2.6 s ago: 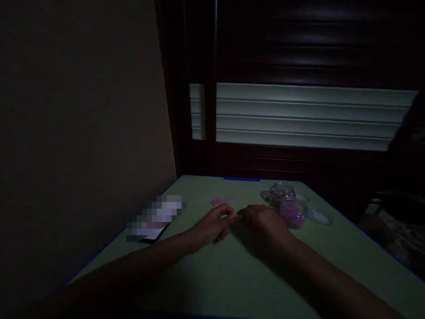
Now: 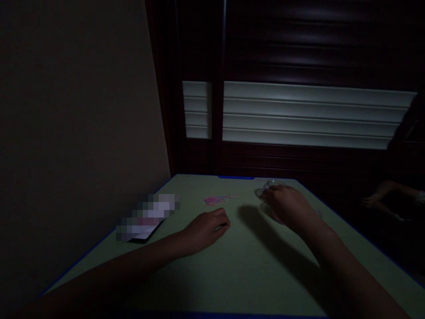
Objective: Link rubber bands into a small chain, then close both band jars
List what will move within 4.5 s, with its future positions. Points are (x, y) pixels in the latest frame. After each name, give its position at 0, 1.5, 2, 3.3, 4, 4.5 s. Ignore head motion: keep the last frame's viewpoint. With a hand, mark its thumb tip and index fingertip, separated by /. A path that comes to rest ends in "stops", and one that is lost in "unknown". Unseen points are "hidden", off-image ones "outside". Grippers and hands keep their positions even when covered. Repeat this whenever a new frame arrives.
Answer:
left hand: (226, 227)/(228, 230) (201, 207)/(204, 209) (201, 206)/(204, 207) (221, 218)/(223, 218) (223, 221)/(224, 222) (224, 222)/(224, 222)

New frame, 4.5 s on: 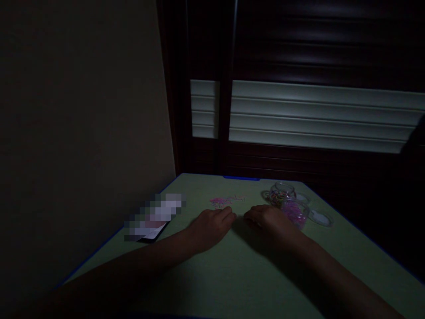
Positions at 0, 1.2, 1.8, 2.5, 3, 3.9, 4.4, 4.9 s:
left hand: (230, 223)/(230, 223) (228, 221)/(229, 222) (228, 221)/(229, 221) (213, 208)/(215, 209) (210, 208)/(214, 209) stops

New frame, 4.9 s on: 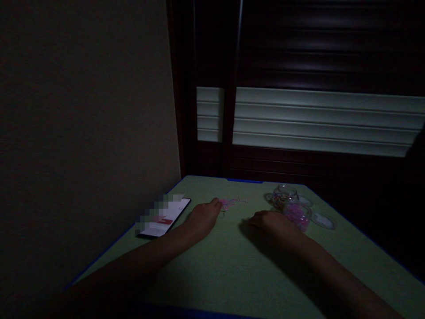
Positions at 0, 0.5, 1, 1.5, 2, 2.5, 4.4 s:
small pink rubber band: hidden hidden (230, 206) (241, 217) (241, 218) (243, 218) (291, 195)
left hand: (213, 211)/(219, 209) (215, 210)/(219, 209) (221, 213)/(225, 211) (232, 223)/(234, 222) (233, 224)/(234, 224) (233, 226)/(235, 225) (232, 225)/(231, 227)

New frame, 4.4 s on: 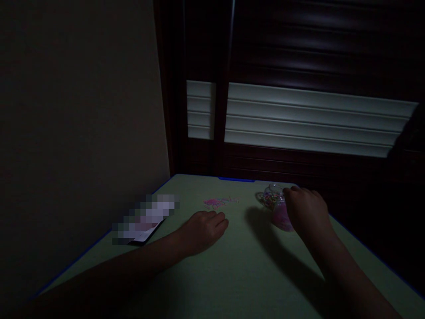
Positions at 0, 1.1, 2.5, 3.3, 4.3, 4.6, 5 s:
small pink rubber band: hidden hidden (217, 208) (232, 215) (234, 218) (234, 219) (238, 216)
left hand: (222, 226)/(221, 228) (208, 209)/(208, 212) (214, 215)/(214, 216) (220, 220)/(224, 219) (224, 225)/(227, 224) stops
right hand: (292, 200)/(286, 200) (244, 227)/(245, 233) (240, 231)/(242, 236) (243, 218)/(238, 218) (242, 221)/(241, 225) (243, 222)/(241, 226) (247, 219)/(246, 223)

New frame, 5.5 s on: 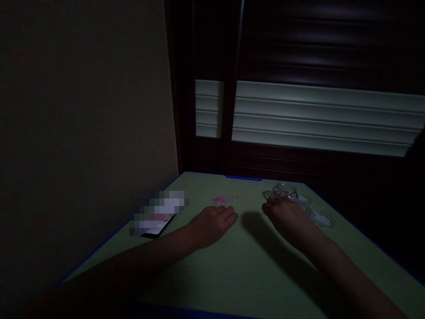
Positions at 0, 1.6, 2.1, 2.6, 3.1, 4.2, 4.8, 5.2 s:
small pink rubber band: hidden hidden hidden hidden hidden (216, 200) (221, 199) (238, 213)
left hand: (230, 220)/(233, 220) (229, 218)/(230, 220) (228, 216)/(227, 218) (217, 201)/(218, 204) (211, 203)/(213, 205) (211, 203)/(212, 205) (215, 204)/(217, 205) (229, 215)/(229, 217)

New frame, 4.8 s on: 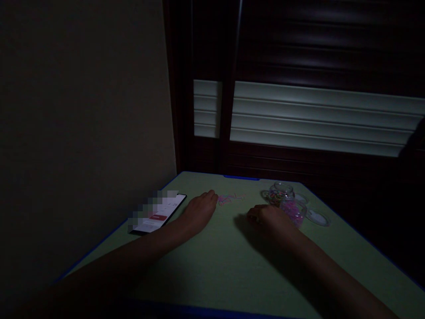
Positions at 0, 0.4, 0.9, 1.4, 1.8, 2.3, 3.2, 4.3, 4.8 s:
small pink rubber band: (219, 198) (236, 213) (239, 215) (239, 214) (254, 207) (297, 197) hidden hidden hidden
left hand: (213, 203)/(215, 205) (227, 215)/(227, 216) (230, 220)/(231, 220) (230, 221)/(232, 220) (229, 219)/(230, 220) (228, 219)/(229, 220) (229, 218)/(226, 220) (210, 199)/(210, 202) (209, 199)/(208, 203)
right hand: (252, 218)/(252, 224) (250, 215)/(245, 217) (247, 216)/(245, 221) (249, 215)/(248, 221) (264, 205)/(263, 210) (306, 196)/(304, 201) unknown

